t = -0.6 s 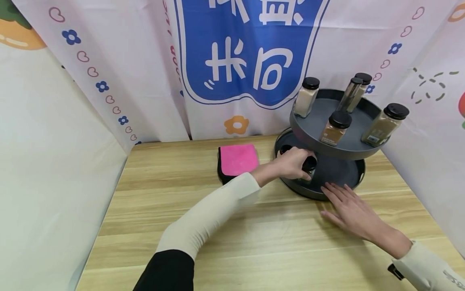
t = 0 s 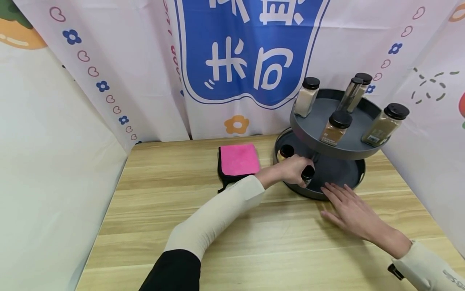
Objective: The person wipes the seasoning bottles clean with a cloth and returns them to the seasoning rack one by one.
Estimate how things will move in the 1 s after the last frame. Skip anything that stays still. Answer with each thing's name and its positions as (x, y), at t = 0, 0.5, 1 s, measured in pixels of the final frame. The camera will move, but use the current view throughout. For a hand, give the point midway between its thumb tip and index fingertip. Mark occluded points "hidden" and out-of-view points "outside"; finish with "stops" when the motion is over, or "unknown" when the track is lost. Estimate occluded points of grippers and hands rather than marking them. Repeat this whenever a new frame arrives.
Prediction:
left hand: (303, 179) (305, 179) (310, 170)

